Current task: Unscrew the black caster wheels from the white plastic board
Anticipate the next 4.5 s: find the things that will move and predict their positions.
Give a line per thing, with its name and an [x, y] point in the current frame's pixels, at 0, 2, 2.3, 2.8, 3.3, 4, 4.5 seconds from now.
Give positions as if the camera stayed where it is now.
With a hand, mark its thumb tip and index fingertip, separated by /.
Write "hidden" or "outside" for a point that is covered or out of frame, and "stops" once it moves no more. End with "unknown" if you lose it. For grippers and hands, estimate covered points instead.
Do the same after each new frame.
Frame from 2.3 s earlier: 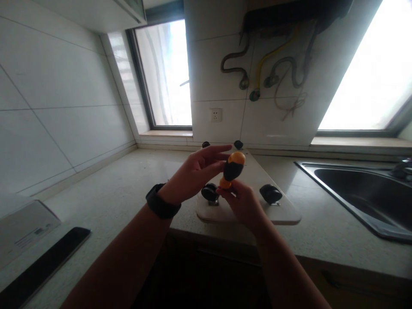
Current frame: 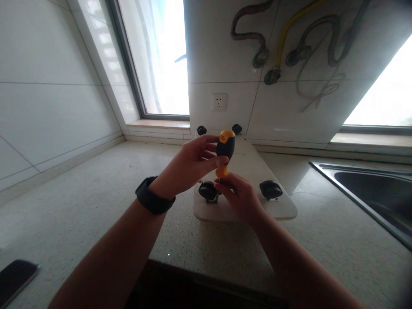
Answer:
orange and black screwdriver: [223, 161] [226, 188] [223, 184] [234, 193] [224, 176] [223, 179] [219, 174]
left hand: [229, 162]/[229, 143] [237, 220]/[251, 175] [237, 213]/[230, 185] [255, 209]/[240, 198] [241, 195]/[234, 183] [199, 201]/[196, 212] [199, 197]/[194, 187]
right hand: [216, 185]/[217, 186] [213, 208]/[212, 207] [213, 206]/[212, 206] [237, 199]/[226, 189] [213, 191]/[230, 178] [226, 180]/[213, 166] [225, 176]/[219, 151]

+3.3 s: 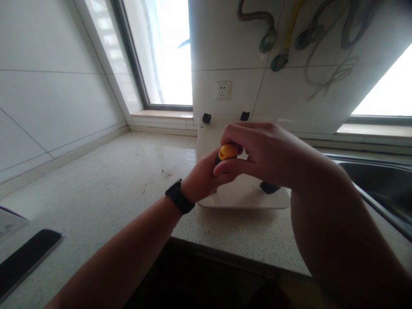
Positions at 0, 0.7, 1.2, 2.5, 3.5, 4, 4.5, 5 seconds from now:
orange and black screwdriver: [225, 156] [224, 158] [220, 152] [231, 139] [227, 135] [232, 135] stops
left hand: [241, 174]/[235, 164] [201, 184]/[199, 195] [202, 180]/[197, 173] stops
right hand: [215, 167]/[231, 156] [226, 159]/[215, 146] [226, 154]/[220, 131] [226, 135]/[234, 102] [224, 125]/[223, 106] [224, 128]/[225, 105] [226, 130]/[229, 105] [229, 127]/[230, 104]

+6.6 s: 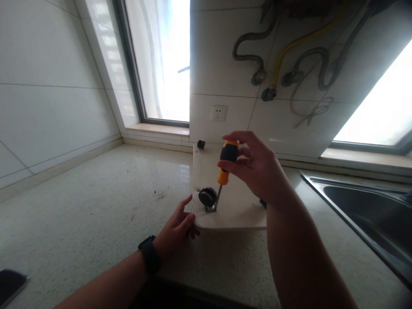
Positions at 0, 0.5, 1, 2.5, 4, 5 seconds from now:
orange and black screwdriver: [225, 171] [224, 168] [226, 167] [224, 158] [239, 152] [240, 156]
small metal screw: [215, 209] [215, 209] [215, 209] [191, 204] [154, 190] [155, 194]
left hand: [194, 212]/[190, 198] [194, 211]/[190, 198] [194, 212]/[190, 198] [192, 206]/[194, 206] [153, 191]/[155, 190] [195, 215]/[201, 200]
right hand: [220, 166]/[222, 141] [224, 166]/[225, 134] [223, 165]/[227, 131] [229, 148]/[239, 126] [246, 146]/[257, 118] [240, 151]/[254, 120]

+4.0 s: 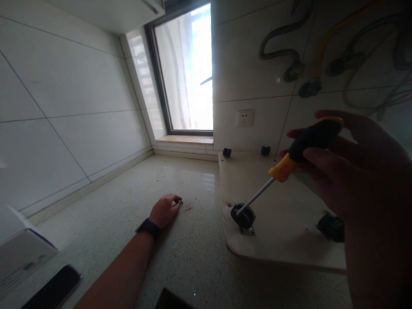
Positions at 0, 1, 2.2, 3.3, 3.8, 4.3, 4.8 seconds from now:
orange and black screwdriver: [288, 164] [290, 170] [259, 186] [253, 187] [251, 189] stops
black caster wheel: [243, 215] [244, 217] [261, 226] [261, 226] [261, 226] [263, 229] [264, 235]
left hand: [180, 203]/[182, 202] [229, 239]/[236, 220] [234, 244]/[236, 220] [243, 262]/[246, 232] [252, 272]/[253, 233] [253, 270]/[252, 228] [254, 263]/[254, 223]
right hand: [297, 156]/[315, 118] [290, 163]/[309, 122] [258, 181]/[259, 144] [251, 181]/[248, 140] [250, 183]/[247, 142] [249, 183]/[244, 146] [249, 183]/[242, 144]

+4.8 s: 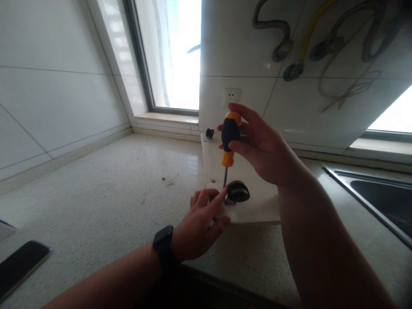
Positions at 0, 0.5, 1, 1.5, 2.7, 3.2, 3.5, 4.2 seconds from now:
orange and black screwdriver: [229, 153] [232, 154] [233, 153] [231, 156] [231, 160] [236, 164] [239, 162] [235, 153]
left hand: [226, 218]/[230, 188] [208, 204]/[210, 191] [213, 201]/[212, 182] [213, 203]/[213, 182] [215, 208]/[213, 184] [215, 206]/[211, 185] [214, 207]/[212, 183] [209, 199]/[208, 182]
right hand: [229, 147]/[226, 108] [225, 145]/[231, 111] [235, 139]/[231, 114] [227, 146]/[228, 112] [216, 144]/[226, 127] [233, 145]/[236, 134] [227, 146]/[237, 121] [231, 136]/[238, 112]

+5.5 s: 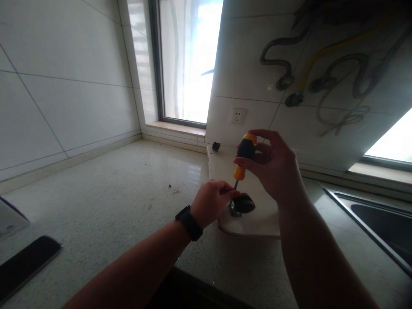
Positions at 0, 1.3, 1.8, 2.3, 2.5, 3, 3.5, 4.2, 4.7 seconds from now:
left hand: [241, 193]/[237, 198] [242, 194]/[238, 194] [245, 196]/[240, 184] [241, 197]/[241, 195] [244, 197]/[238, 197] [243, 194]/[247, 192] [246, 195]/[237, 196] [240, 192]/[245, 189] [241, 194]/[238, 194]
right hand: [234, 161]/[249, 134] [239, 160]/[245, 134] [240, 163]/[247, 139] [241, 156]/[245, 143] [243, 155]/[249, 140] [245, 159]/[249, 137] [245, 157]/[251, 135] [250, 157]/[252, 132] [243, 157]/[257, 137]

